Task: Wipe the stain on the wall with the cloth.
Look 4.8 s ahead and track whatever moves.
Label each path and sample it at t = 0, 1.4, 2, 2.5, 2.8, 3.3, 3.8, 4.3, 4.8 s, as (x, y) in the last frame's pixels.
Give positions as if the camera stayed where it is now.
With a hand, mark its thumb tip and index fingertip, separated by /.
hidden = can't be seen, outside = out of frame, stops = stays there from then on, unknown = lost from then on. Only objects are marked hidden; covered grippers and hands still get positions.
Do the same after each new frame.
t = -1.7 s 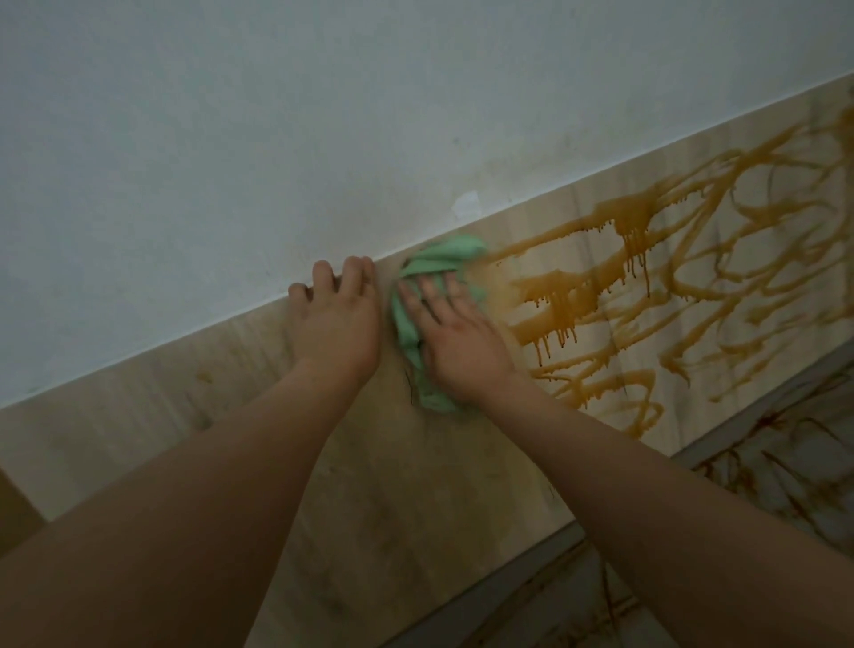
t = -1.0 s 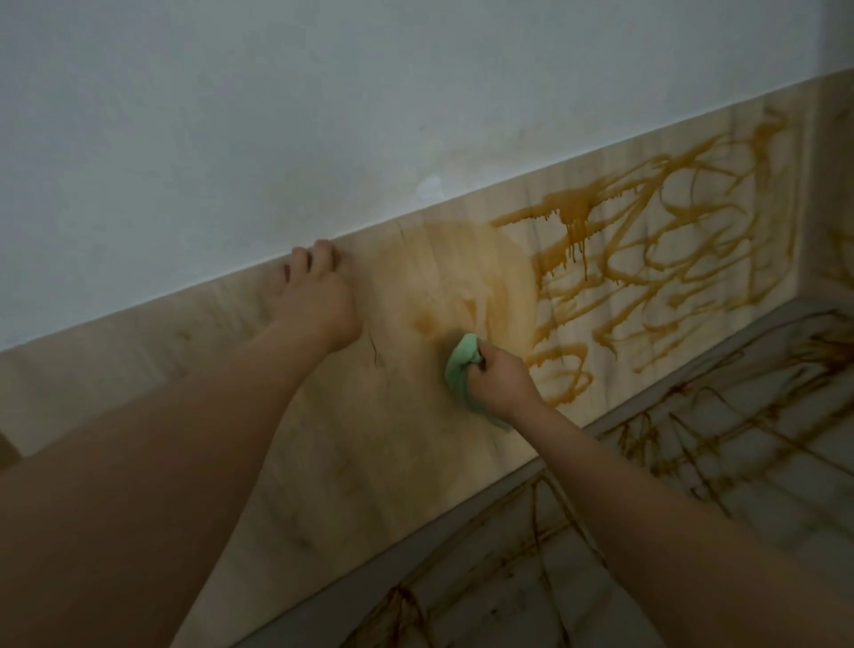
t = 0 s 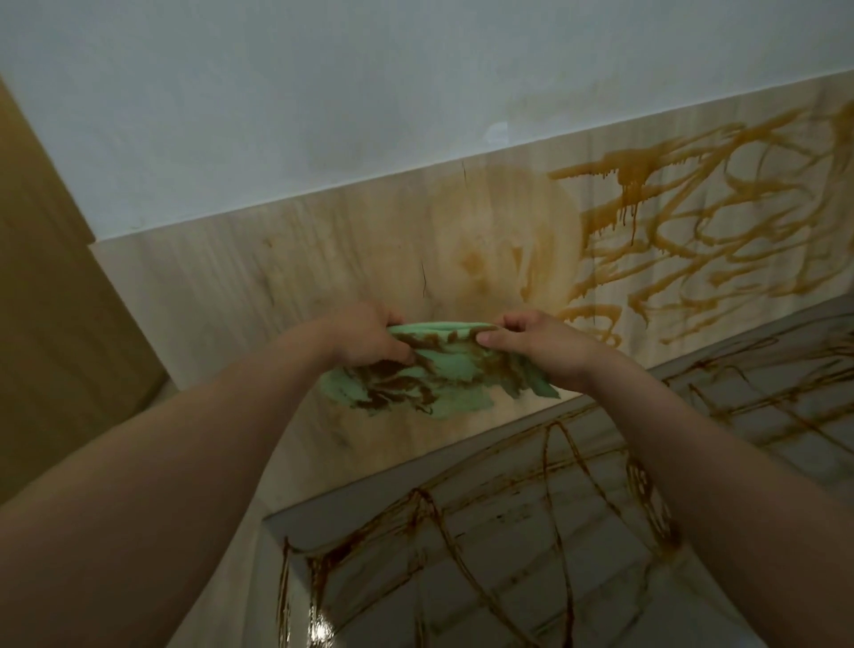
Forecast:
green cleaning cloth: (440, 366) (491, 406) (463, 369) (573, 267) (556, 217) (528, 274) (573, 362) (545, 352) (615, 357)
left hand: (418, 357)/(410, 351) (457, 337)/(455, 356) (445, 338)/(464, 330) (484, 214)/(486, 198) (461, 212)/(476, 153) (467, 222)/(479, 150) (493, 239)/(479, 150) stops
right hand: (477, 335)/(486, 345) (517, 340)/(525, 356) (499, 327)/(482, 358) (580, 227)/(557, 244) (509, 237)/(521, 207) (489, 288)/(508, 256) (549, 340)/(570, 343) (528, 341)/(546, 332) (601, 328)/(619, 334)

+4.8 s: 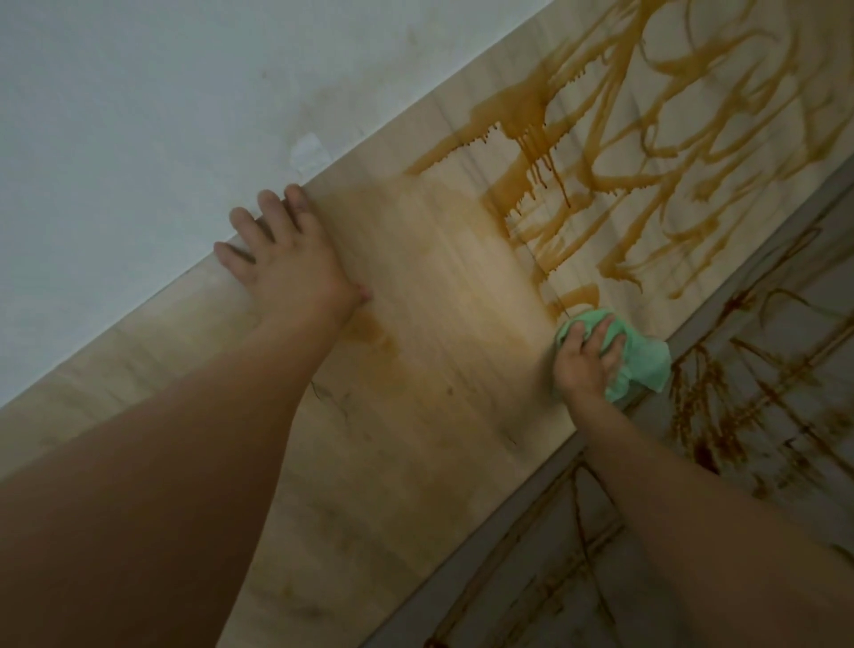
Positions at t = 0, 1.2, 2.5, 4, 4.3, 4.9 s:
green cleaning cloth: (615, 351) (548, 128) (451, 275) (477, 213) (550, 143) (581, 100)
left hand: (370, 288)/(286, 191) (370, 279)/(281, 181) (256, 269)/(251, 208) (282, 247)/(257, 203) (356, 75)/(334, 94) outside
right hand: (580, 323)/(608, 318) (489, 121)/(521, 96) (402, 296)/(419, 252) (497, 149)/(490, 183) (561, 82)/(569, 123) (542, 103)/(577, 97)

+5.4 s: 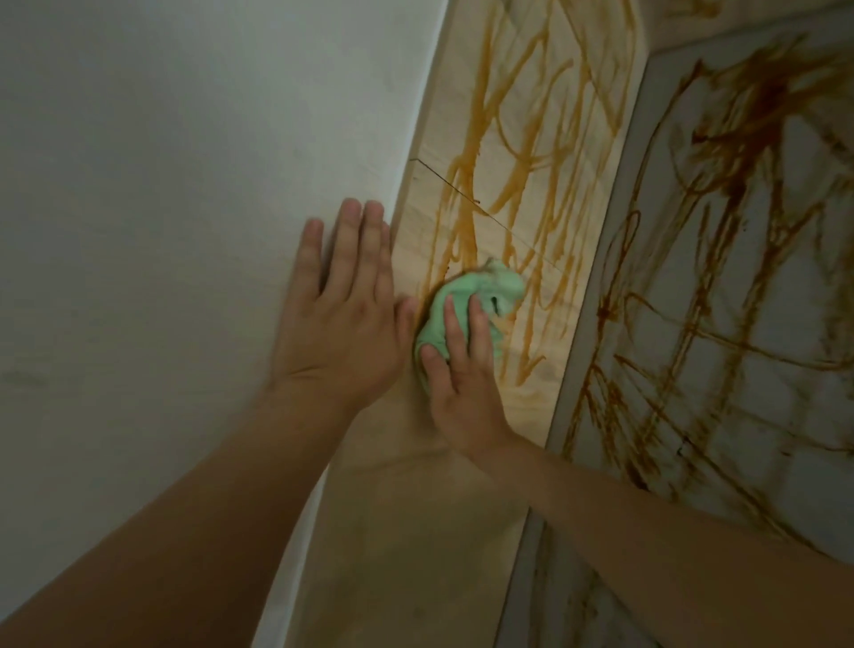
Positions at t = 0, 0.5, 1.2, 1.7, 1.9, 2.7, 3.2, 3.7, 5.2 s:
green cleaning cloth: (467, 307) (478, 249) (508, 275) (544, 344) (563, 366) (572, 321) (496, 214) (489, 217) (486, 142)
left hand: (413, 287)/(376, 209) (407, 285)/(383, 202) (426, 343)/(370, 236) (432, 342)/(375, 237) (432, 342)/(376, 237) (431, 333)/(372, 230) (420, 323)/(368, 227) (406, 324)/(361, 231) (412, 275)/(375, 204)
right hand: (428, 344)/(446, 295) (444, 285)/(461, 239) (477, 289)/(501, 264) (542, 338)/(551, 335) (561, 353)/(556, 369) (571, 306)/(579, 319) (479, 226)/(496, 185) (468, 230)/(484, 190) (469, 143)/(466, 132)

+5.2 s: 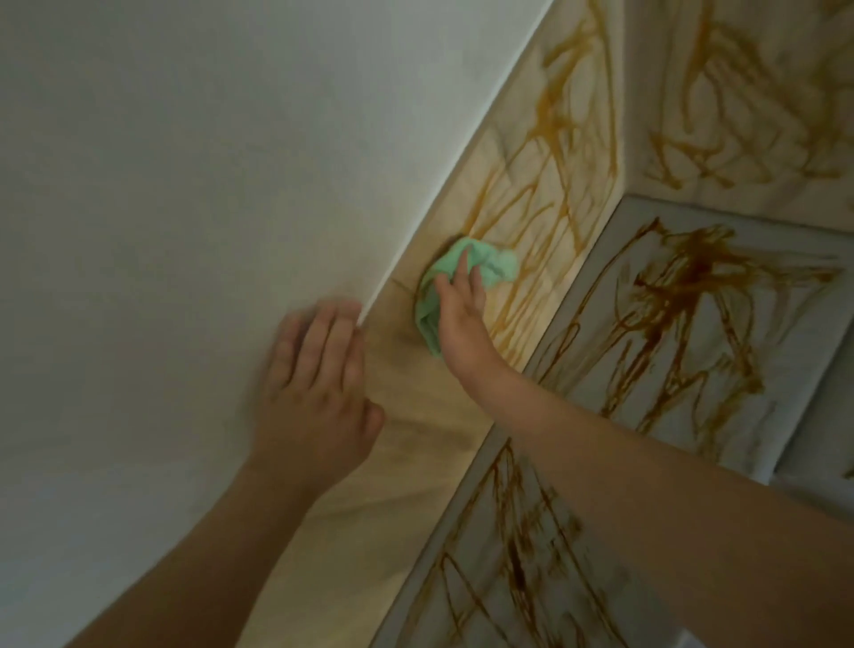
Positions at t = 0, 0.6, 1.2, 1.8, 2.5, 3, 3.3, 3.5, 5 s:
green cleaning cloth: (458, 278) (490, 305) (526, 356) (514, 277) (554, 278) (561, 186) (572, 264) (571, 271) (552, 203)
left hand: (363, 388)/(348, 321) (458, 262)/(467, 186) (450, 286)/(466, 194) (462, 275)/(468, 184) (460, 272)/(469, 187) (454, 269)/(460, 189) (450, 265)/(458, 191) (455, 261)/(458, 189) (456, 251)/(459, 181)
right hand: (442, 281)/(445, 259) (472, 316)/(471, 297) (529, 345)/(530, 349) (490, 284)/(510, 265) (552, 261)/(559, 262) (537, 200)/(551, 177) (568, 257)/(572, 265) (571, 255)/(574, 263) (569, 161)/(551, 189)

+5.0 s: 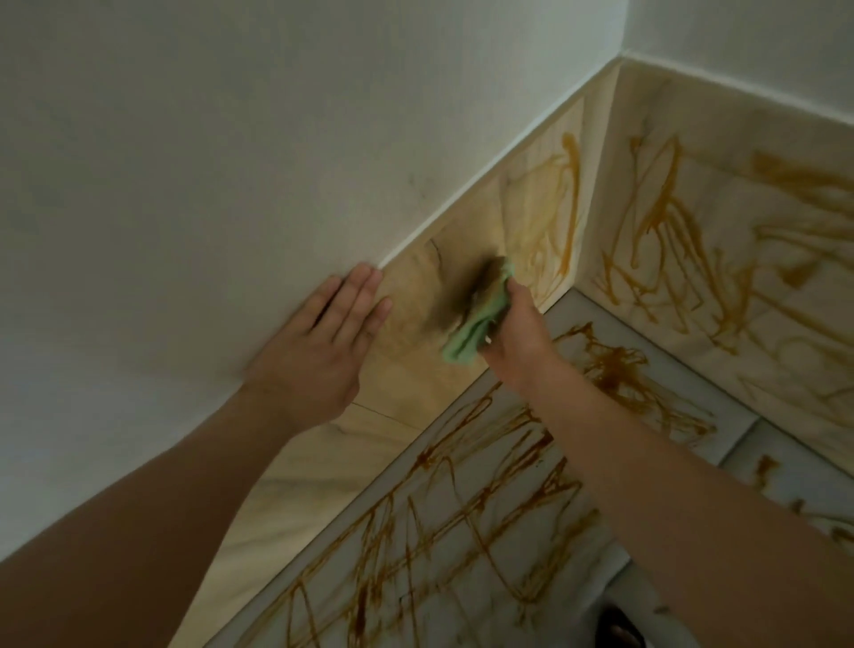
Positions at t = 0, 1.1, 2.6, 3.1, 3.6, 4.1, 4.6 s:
green cleaning cloth: (480, 313) (420, 418) (574, 158) (584, 216) (521, 270) (541, 309) (549, 249)
left hand: (359, 351)/(380, 287) (327, 362)/(353, 394) (542, 138)/(565, 92) (555, 152)/(587, 94) (558, 159)/(578, 91) (547, 176)/(577, 98) (551, 174)/(580, 93)
right hand: (505, 284)/(486, 295) (525, 315)/(491, 367) (589, 123)/(585, 126) (575, 204)/(586, 209) (509, 261)/(527, 248) (559, 287)/(552, 297) (529, 248)/(551, 240)

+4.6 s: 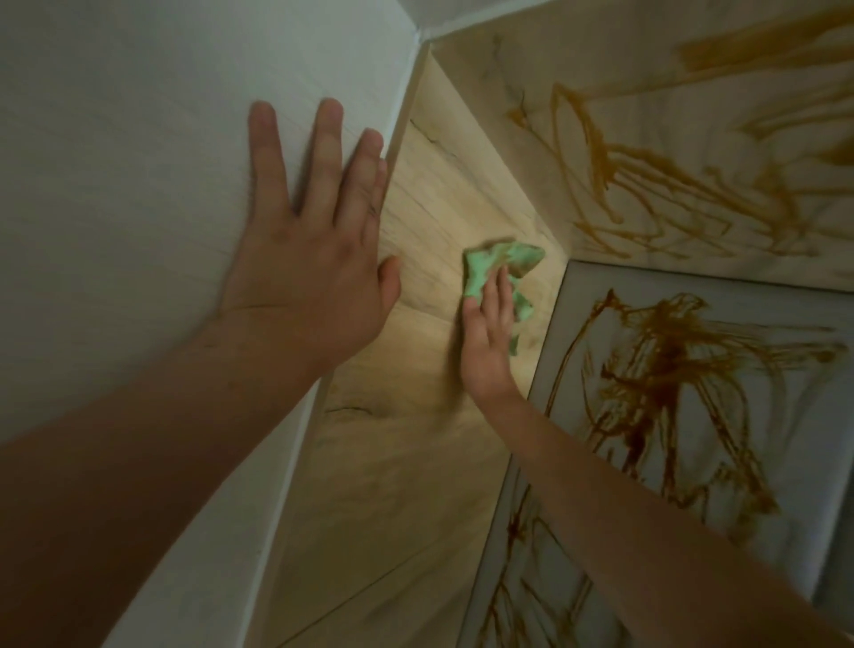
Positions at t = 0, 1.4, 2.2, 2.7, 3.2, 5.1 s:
green cleaning cloth: (499, 278) outside (619, 161) (541, 175) (677, 114) (727, 201)
left hand: (414, 251)/(384, 135) (693, 370)/(709, 364) (564, 152)/(566, 179) (555, 144)/(526, 167) (800, 70)/(725, 28) (825, 164)/(710, 168)
right hand: (475, 294)/(497, 264) outside/(782, 295) outside/(776, 1) outside/(722, 16) outside (742, 57)/(638, 44)

